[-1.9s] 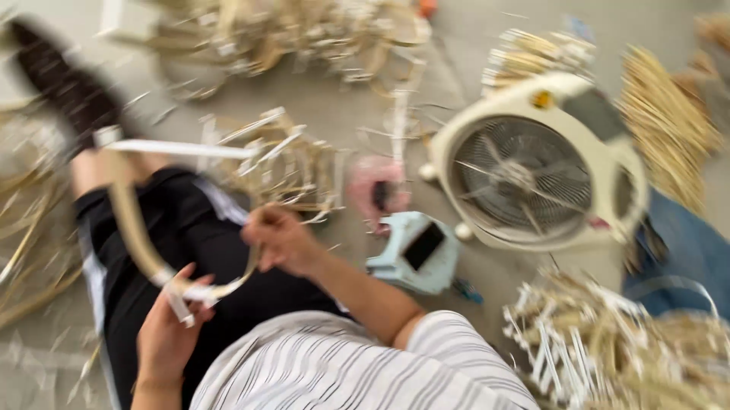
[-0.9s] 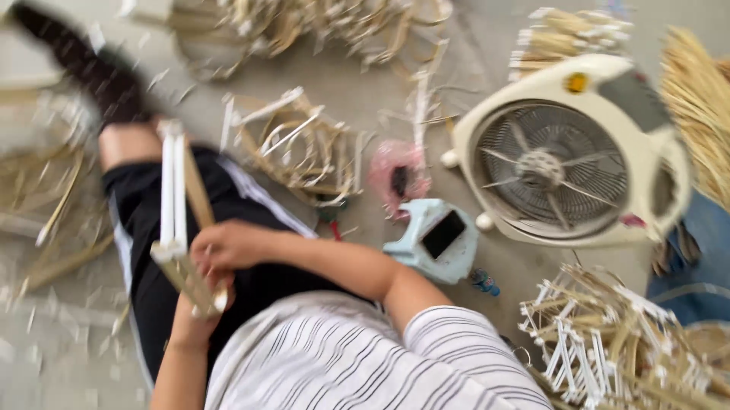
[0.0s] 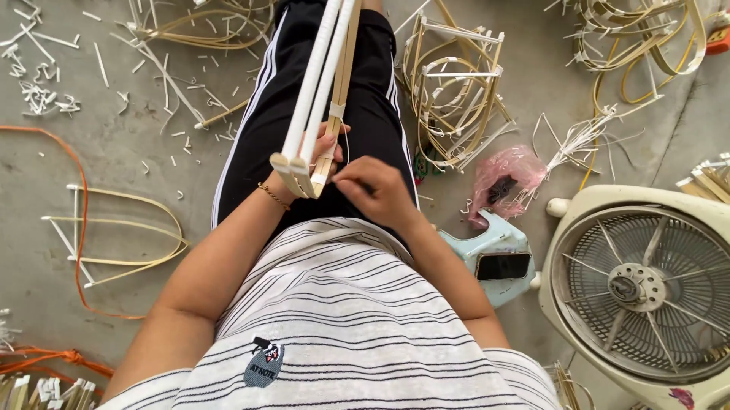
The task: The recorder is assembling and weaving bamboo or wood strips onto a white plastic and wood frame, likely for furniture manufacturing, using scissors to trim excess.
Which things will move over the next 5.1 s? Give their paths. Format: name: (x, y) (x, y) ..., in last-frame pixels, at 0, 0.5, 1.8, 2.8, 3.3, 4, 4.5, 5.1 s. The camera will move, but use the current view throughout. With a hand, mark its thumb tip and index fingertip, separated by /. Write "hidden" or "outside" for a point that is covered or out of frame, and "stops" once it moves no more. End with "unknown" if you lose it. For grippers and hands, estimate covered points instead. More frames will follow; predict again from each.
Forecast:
U-shaped bamboo frame with white crossbars: (323, 102) (300, 129) (408, 169) (393, 185) (390, 88) (317, 71) (323, 79) (251, 115)
green-handled scissors: (420, 166) (420, 166) (420, 166) (420, 166) (420, 166) (420, 166) (421, 163) (452, 181)
left hand: (334, 133)/(347, 129) (334, 139)/(351, 138) (322, 124)/(318, 130) (321, 132)/(319, 133) (317, 119)/(307, 118) (307, 91)/(316, 98) (303, 107)/(310, 110) (294, 104)/(299, 107)
right hand: (351, 172)/(350, 171) (315, 183)/(320, 163) (350, 146)/(349, 159) (343, 139)/(345, 159) (379, 148)/(377, 131) (416, 187)/(419, 181) (419, 172)/(434, 167) (444, 195)/(449, 175)

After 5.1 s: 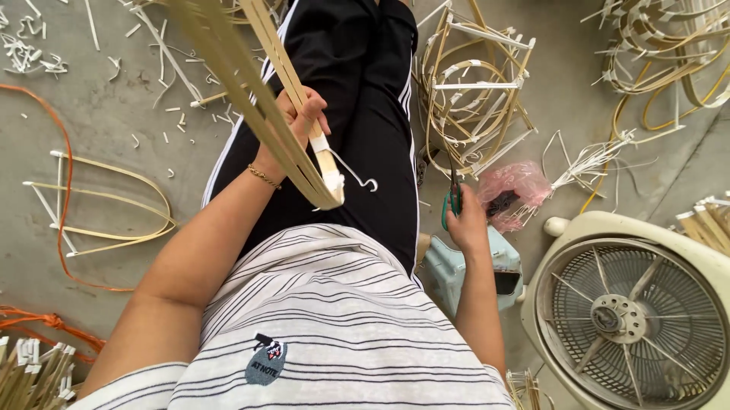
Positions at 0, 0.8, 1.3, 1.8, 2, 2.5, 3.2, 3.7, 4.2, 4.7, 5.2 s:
U-shaped bamboo frame with white crossbars: (268, 102) (220, 136) (285, 211) (347, 204) (399, 192) (433, 164) (404, 108) (305, 48) hidden hidden hidden
green-handled scissors: (454, 196) (375, 215) (361, 262) (388, 216) (360, 232) (367, 228) (458, 207) (441, 185) (433, 172) (429, 186) (429, 186)
U-shaped bamboo frame with white crossbars: (473, 100) (473, 100) (473, 100) (473, 100) (473, 100) (473, 100) (473, 100) (473, 100) (473, 100) (476, 108) (529, 89)
left hand: (316, 99)/(318, 101) (326, 118)/(338, 131) (319, 99)/(317, 105) (329, 103)/(323, 102) (354, 109)/(335, 109) (364, 108)/(344, 112) (316, 114)/(317, 109) (258, 57)/(255, 48) (344, 120)/(340, 68) (346, 117)/(340, 70) (382, 119)/(376, 74)
right hand: (443, 209)/(453, 190) (365, 217)/(391, 200) (363, 270)/(373, 232) (365, 245)/(384, 215) (363, 234)/(384, 203) (370, 224)/(392, 205) (440, 191)/(451, 173) (426, 175)/(433, 172) (421, 183)/(428, 180) (476, 149)/(489, 144) (498, 155)/(500, 156)

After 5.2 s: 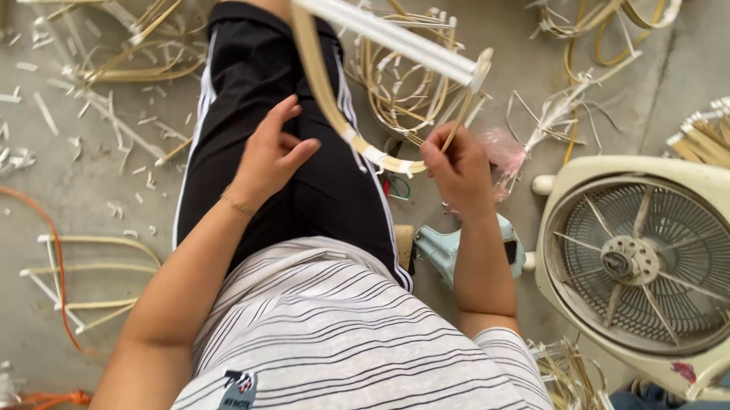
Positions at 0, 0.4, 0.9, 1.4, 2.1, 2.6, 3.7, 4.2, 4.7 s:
U-shaped bamboo frame with white crossbars: (394, 91) (283, 141) (323, 127) (346, 133) (319, 142) (314, 140) (360, 177) (342, 140) (353, 188)
left hand: (312, 143)/(295, 103) (282, 132)/(290, 118) (282, 154)/(284, 135) (287, 172)/(287, 149) (288, 153)/(301, 144) (274, 141)/(280, 135) (298, 159)/(300, 159) (289, 156)/(284, 154) (291, 157)/(292, 150)
right hand: (430, 146)/(433, 145) (361, 198)/(372, 194) (382, 172)/(381, 171) (400, 162)/(388, 160) (289, 221)/(274, 212) (309, 174)/(303, 184) (315, 139)/(309, 144) (329, 190)/(334, 188) (306, 225)/(325, 216)

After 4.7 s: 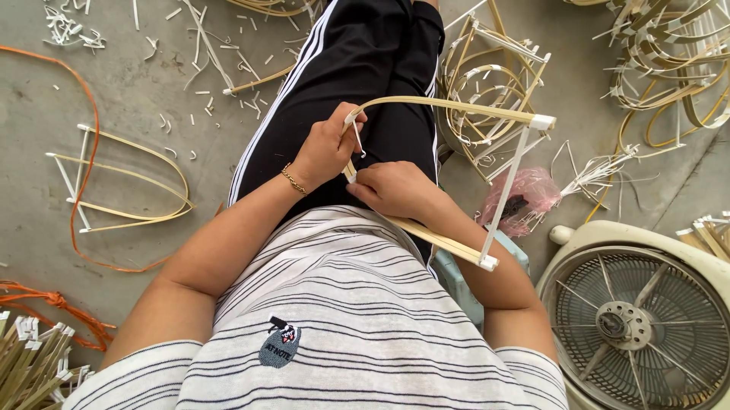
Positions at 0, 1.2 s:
U-shaped bamboo frame with white crossbars: (439, 171) (400, 92)
left hand: (356, 125)/(360, 118) (370, 96)/(372, 95)
right hand: (351, 195)/(368, 192) (452, 165)/(455, 149)

